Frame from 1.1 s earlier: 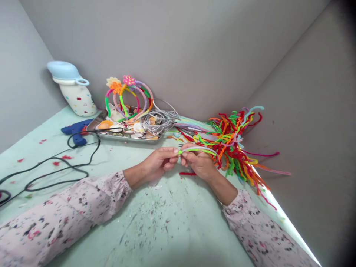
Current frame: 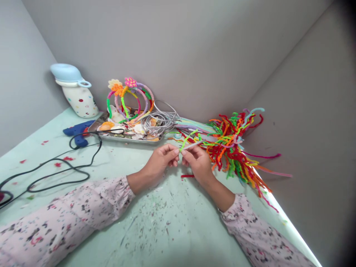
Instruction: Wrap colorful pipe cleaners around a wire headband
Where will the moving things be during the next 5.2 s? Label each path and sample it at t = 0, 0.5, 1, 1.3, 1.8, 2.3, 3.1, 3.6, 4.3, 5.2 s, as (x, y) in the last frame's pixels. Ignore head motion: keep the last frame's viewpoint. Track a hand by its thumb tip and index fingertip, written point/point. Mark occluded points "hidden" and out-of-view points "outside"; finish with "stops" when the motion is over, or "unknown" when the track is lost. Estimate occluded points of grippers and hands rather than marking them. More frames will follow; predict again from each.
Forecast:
right hand: (182, 151)/(183, 153) (183, 152)/(184, 152) (184, 150)/(184, 151) (186, 150)/(185, 151) (186, 150)/(185, 151) (186, 150)/(185, 153) (193, 145)/(190, 149) (188, 149)/(186, 150) (190, 147)/(187, 151) (188, 148)/(187, 153)

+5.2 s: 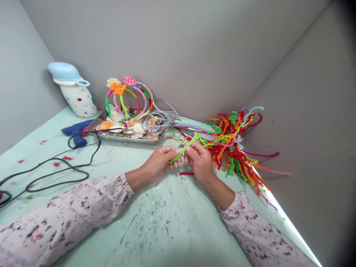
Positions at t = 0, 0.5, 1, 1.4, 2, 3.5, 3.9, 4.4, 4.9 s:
lime green pipe cleaner: (185, 148) (190, 152) (189, 152) (191, 157) (190, 157) (187, 148) (187, 149) stops
left hand: (181, 151)/(180, 158) (183, 151)/(181, 159) (181, 151)/(180, 158) (183, 152)/(182, 159) (179, 149)/(181, 156) (181, 151)/(180, 151) (182, 151)/(180, 152) (182, 151)/(182, 153) (181, 152)/(183, 155)

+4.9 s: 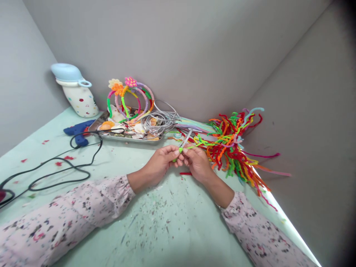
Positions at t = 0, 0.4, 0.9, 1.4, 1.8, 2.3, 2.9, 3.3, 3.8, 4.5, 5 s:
grey wire headband: (185, 141) (186, 141) (188, 142) (189, 145) (189, 147) (187, 141) (188, 143) (189, 144) stops
lime green pipe cleaner: (185, 148) (185, 148) (186, 149) (186, 150) (186, 151) (182, 142) (182, 140) (181, 139) (181, 139) (181, 143) (182, 145)

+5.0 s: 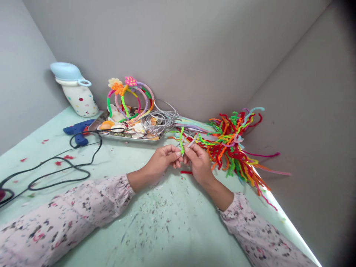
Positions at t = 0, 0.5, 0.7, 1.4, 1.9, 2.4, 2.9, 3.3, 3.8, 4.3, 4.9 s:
lime green pipe cleaner: (182, 144) (182, 144) (182, 144) (180, 145) (190, 141) (190, 140) (189, 140) (189, 141) (181, 144) stops
left hand: (183, 154)/(181, 157) (183, 154)/(181, 156) (182, 154)/(180, 155) (182, 154)/(181, 156) (178, 149)/(182, 148) (178, 150)/(181, 149) (180, 151)/(180, 151) (180, 151)/(181, 150) (182, 154)/(180, 153) (180, 152)/(179, 153) (181, 154)/(179, 155)
right hand: (186, 148)/(185, 153) (188, 147)/(185, 151) (189, 145)/(185, 151) (187, 146)/(186, 150) (197, 141)/(196, 147) (196, 141)/(195, 147) (194, 142)/(190, 147) (193, 141)/(190, 148) (187, 146)/(185, 153) (188, 146)/(186, 151) (191, 145)/(187, 147)

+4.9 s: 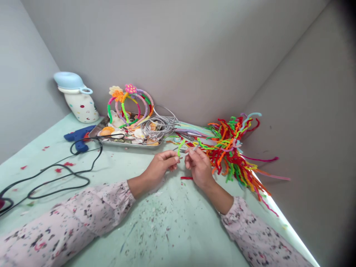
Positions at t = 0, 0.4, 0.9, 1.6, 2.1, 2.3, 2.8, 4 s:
lime green pipe cleaner: (180, 149) (179, 152) (186, 157) (192, 163) stops

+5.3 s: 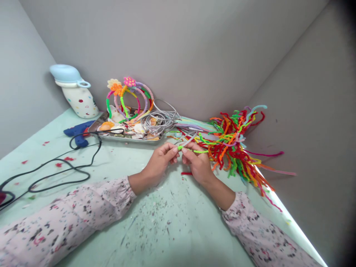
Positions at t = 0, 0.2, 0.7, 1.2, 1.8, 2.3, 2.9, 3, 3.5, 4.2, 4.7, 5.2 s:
lime green pipe cleaner: (192, 151) (193, 151) (193, 150) (192, 150) (190, 151) (190, 150) (183, 144) (184, 143) (182, 140) (181, 141) (181, 141) (182, 144)
left hand: (179, 148)/(178, 154) (180, 149)/(179, 154) (180, 149)/(180, 155) (180, 151)/(181, 157) (181, 154)/(183, 158) (182, 156)/(183, 159) (180, 149)/(179, 154) (181, 150)/(179, 155) stops

